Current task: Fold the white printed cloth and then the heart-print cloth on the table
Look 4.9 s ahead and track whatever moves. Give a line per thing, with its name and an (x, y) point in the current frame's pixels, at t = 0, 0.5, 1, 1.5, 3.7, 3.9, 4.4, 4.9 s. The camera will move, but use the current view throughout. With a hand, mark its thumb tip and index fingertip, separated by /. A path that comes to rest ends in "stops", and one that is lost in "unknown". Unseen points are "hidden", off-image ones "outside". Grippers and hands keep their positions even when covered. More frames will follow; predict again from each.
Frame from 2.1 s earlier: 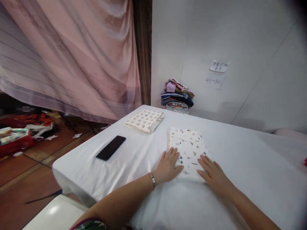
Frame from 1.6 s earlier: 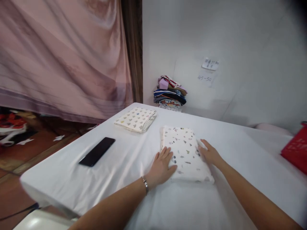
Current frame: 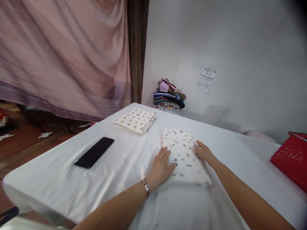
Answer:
white printed cloth: (184, 155) (184, 155) (186, 160) (187, 160) (193, 160) stops
left hand: (174, 164)/(170, 151) (168, 160)/(165, 148) (169, 158)/(164, 148) (169, 154)/(160, 149) (172, 152)/(167, 154) (175, 152)/(171, 156) (179, 149)/(175, 155) (178, 149)/(177, 155)
right hand: (194, 145)/(196, 140) (205, 168)/(203, 164) (210, 178)/(205, 175) (203, 158)/(198, 163) (206, 160)/(204, 159) stops

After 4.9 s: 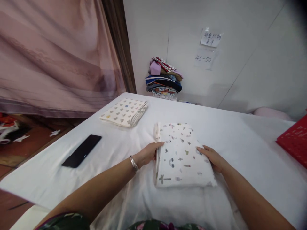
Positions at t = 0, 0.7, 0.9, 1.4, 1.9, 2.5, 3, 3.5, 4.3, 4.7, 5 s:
white printed cloth: (181, 153) (187, 157) (185, 158) (182, 160) (183, 160) (183, 160) (182, 161) (184, 159) (182, 162) (183, 161) (182, 160)
left hand: (165, 142)/(167, 147) (169, 152)/(170, 154) (164, 142)/(165, 144) (160, 131)/(159, 132) (158, 130)/(160, 131) (158, 129)/(160, 130) (160, 127)/(159, 131) stops
right hand: (198, 148)/(195, 147) (206, 150)/(206, 144) (191, 154)/(188, 144) (167, 133)/(165, 128) (162, 130)/(161, 128) (161, 130)/(160, 128) (161, 130)/(158, 126) (180, 129)/(179, 124) (164, 141)/(164, 144) (162, 142)/(162, 144) (161, 143)/(161, 145)

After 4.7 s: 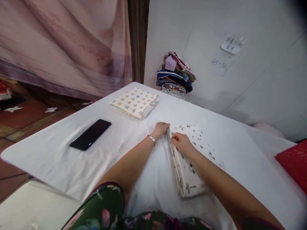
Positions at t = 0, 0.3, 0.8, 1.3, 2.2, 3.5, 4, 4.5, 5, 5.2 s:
white printed cloth: (191, 161) (190, 159) (194, 154) (195, 158) (205, 156) stops
left hand: (170, 125)/(168, 128) (169, 125)/(168, 129) (169, 125)/(169, 129) (170, 124)/(168, 128) (180, 135)/(173, 136) (178, 133)/(174, 136) (179, 133)/(175, 136) (175, 135)/(179, 135) (175, 139)/(179, 136) (173, 136)/(177, 135)
right hand: (173, 139)/(172, 141) (171, 140)/(171, 142) (172, 165)/(169, 163) (203, 192)/(197, 184) (231, 162)/(234, 156) (208, 193)/(204, 180) (200, 176)/(201, 165) (196, 155)/(193, 152) (194, 156)/(192, 152) (192, 156)/(191, 154)

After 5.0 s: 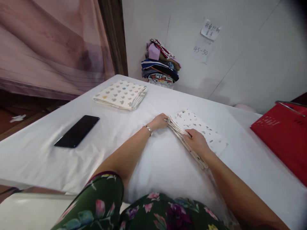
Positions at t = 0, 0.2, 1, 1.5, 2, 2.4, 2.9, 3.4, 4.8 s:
left hand: (168, 124)/(171, 122) (165, 123)/(169, 121) (165, 123)/(167, 121) (165, 122)/(167, 122) (164, 122)/(165, 122) (167, 121)/(165, 121) (165, 121)/(164, 120) (167, 118)/(166, 119) (177, 116)/(171, 117)
right hand: (186, 135)/(184, 133) (184, 136)/(183, 135) (184, 137)/(183, 136) (182, 138)/(180, 134) (182, 137)/(180, 135) (171, 124)/(173, 122) (170, 125)/(170, 126) (182, 151)/(177, 146) (218, 134)/(215, 133)

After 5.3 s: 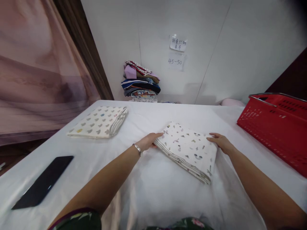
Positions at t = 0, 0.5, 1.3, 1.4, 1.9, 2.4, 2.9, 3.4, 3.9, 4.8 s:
white printed cloth: (187, 149) (186, 148) (185, 148) (185, 149) (185, 148) (186, 151) (198, 103) (178, 151) (179, 157) (176, 160)
right hand: (207, 138)/(209, 134) (212, 143)/(216, 138) (210, 141)/(216, 137) (210, 141)/(217, 138) (209, 139)/(212, 133) (213, 139)/(215, 123) (225, 111)/(229, 94) (212, 173)/(201, 169) (210, 171)/(200, 160) (160, 134)/(158, 133)

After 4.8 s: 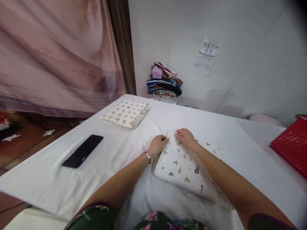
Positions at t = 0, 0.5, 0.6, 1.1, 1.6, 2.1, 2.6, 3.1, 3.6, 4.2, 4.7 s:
right hand: (177, 135)/(175, 134) (174, 133)/(173, 134) (174, 134)/(173, 134) (174, 134)/(173, 134) (175, 135)/(173, 134) (175, 136)/(172, 134) (175, 135)/(171, 131) (175, 135)/(172, 131) (171, 134)/(169, 130) (174, 134)/(172, 131) (174, 138)/(171, 138)

